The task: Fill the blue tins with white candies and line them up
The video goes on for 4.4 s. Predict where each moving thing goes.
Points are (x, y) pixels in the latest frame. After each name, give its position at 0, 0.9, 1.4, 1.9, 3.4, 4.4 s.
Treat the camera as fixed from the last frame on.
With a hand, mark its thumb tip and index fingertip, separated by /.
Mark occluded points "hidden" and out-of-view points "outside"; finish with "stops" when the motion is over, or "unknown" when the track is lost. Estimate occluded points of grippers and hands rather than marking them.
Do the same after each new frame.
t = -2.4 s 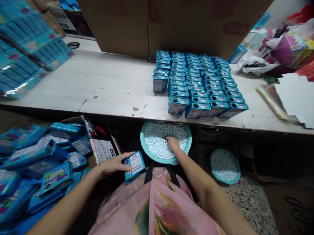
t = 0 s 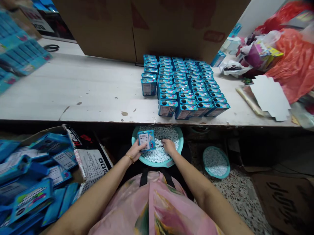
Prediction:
blue candy tin: (146, 140) (145, 139) (148, 139) (139, 138) (151, 141) (142, 143)
narrow metal scoop: (161, 141) (156, 134) (163, 144) (161, 136) (159, 143) (155, 139)
left hand: (147, 143)/(146, 138) (147, 145)/(145, 137) (149, 143)/(146, 138) (138, 144)/(136, 137) (150, 143)/(147, 138) (145, 147)/(144, 140)
right hand: (164, 143)/(162, 142) (167, 134)/(164, 135) (171, 144)/(168, 144) (171, 138)/(168, 137) (163, 144)/(160, 144) (169, 137)/(165, 139)

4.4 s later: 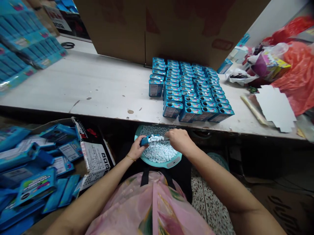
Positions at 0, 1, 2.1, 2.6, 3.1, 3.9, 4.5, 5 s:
blue candy tin: (145, 141) (149, 128) (155, 93) stops
blue candy tin: hidden hidden (68, 156) (71, 161) (98, 160) (149, 139) (151, 139) hidden
narrow metal scoop: (158, 138) (176, 135) (165, 152) (164, 155) (165, 149) (166, 137) (166, 137) (160, 142)
left hand: (148, 145)/(147, 138) (147, 133)/(146, 125) (73, 164)/(66, 150) (68, 165)/(66, 160) (93, 156)/(90, 143) (152, 144)/(151, 136) (152, 144)/(151, 136) unknown
right hand: (172, 137)/(168, 139) (189, 139)/(183, 137) (172, 156)/(171, 154) (171, 157)/(170, 156) unknown

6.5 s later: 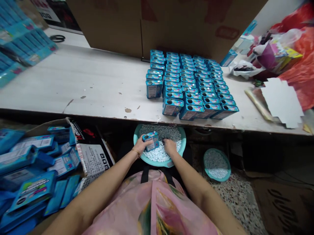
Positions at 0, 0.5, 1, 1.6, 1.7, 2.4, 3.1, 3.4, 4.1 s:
blue candy tin: (151, 140) (140, 136) (154, 139) (149, 142) (150, 143) (150, 140) (146, 141) (143, 138) (138, 138)
narrow metal scoop: (163, 141) (163, 138) (163, 138) (162, 144) (161, 142) (163, 139) (164, 138) (172, 136) (160, 139)
left hand: (153, 142)/(149, 137) (143, 141)/(140, 134) (153, 145)/(153, 137) (151, 142)/(148, 137) (151, 143)/(148, 138) (152, 144)/(151, 136) (149, 147)/(147, 138) (146, 144)/(142, 137) (139, 144)/(136, 136)
right hand: (167, 143)/(164, 143) (174, 140)/(170, 139) (172, 140)/(169, 141) (168, 144)/(165, 143) (164, 143)/(160, 142) (176, 140)/(171, 140) (180, 140)/(174, 138) (184, 139)/(179, 138) (169, 141)/(166, 141)

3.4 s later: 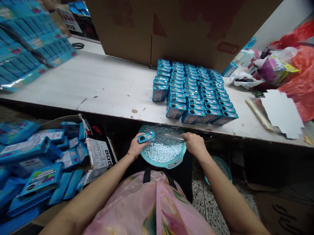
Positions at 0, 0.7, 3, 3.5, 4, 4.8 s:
blue candy tin: (146, 138) (142, 138) (159, 98) stops
blue candy tin: hidden hidden hidden (95, 157) (133, 159) (151, 136)
narrow metal scoop: (174, 137) (163, 139) (162, 151) (171, 147) (169, 145) (169, 138)
right hand: (186, 140)/(180, 139) (171, 142)/(168, 142) (171, 154)/(167, 154) (181, 148)/(177, 148) (175, 145)/(173, 146) (180, 141)/(174, 138)

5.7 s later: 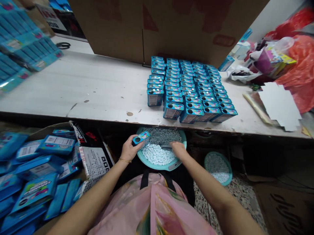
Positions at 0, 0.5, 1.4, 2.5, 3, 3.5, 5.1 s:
blue candy tin: (141, 138) (137, 138) (151, 140) (148, 142) (153, 142) (146, 139) (143, 140)
narrow metal scoop: (166, 146) (162, 141) (169, 140) (165, 141) (163, 141) (162, 144) hidden
left hand: (143, 142)/(140, 137) (139, 141)/(135, 135) (152, 144)/(151, 137) (151, 145)/(150, 138) (153, 146)/(153, 139) (148, 143)/(145, 137) (144, 145)/(142, 138)
right hand: (174, 146)/(170, 146) (172, 144)/(167, 141) (181, 140)/(177, 141) (176, 142)/(171, 142) (171, 142)/(169, 144) (168, 146)/(165, 146) unknown

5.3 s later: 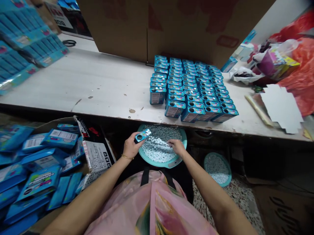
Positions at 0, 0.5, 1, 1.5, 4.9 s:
blue candy tin: (142, 136) (154, 139) (145, 138) (155, 105) hidden
narrow metal scoop: (160, 142) (164, 138) (178, 143) (176, 145) hidden
left hand: (144, 140)/(141, 134) (152, 142)/(152, 135) (143, 142)/(145, 135) (155, 109)/(152, 100) outside
right hand: (170, 143)/(167, 143) (172, 140)/(170, 143) (188, 145)/(183, 145) (187, 147)/(181, 146) unknown

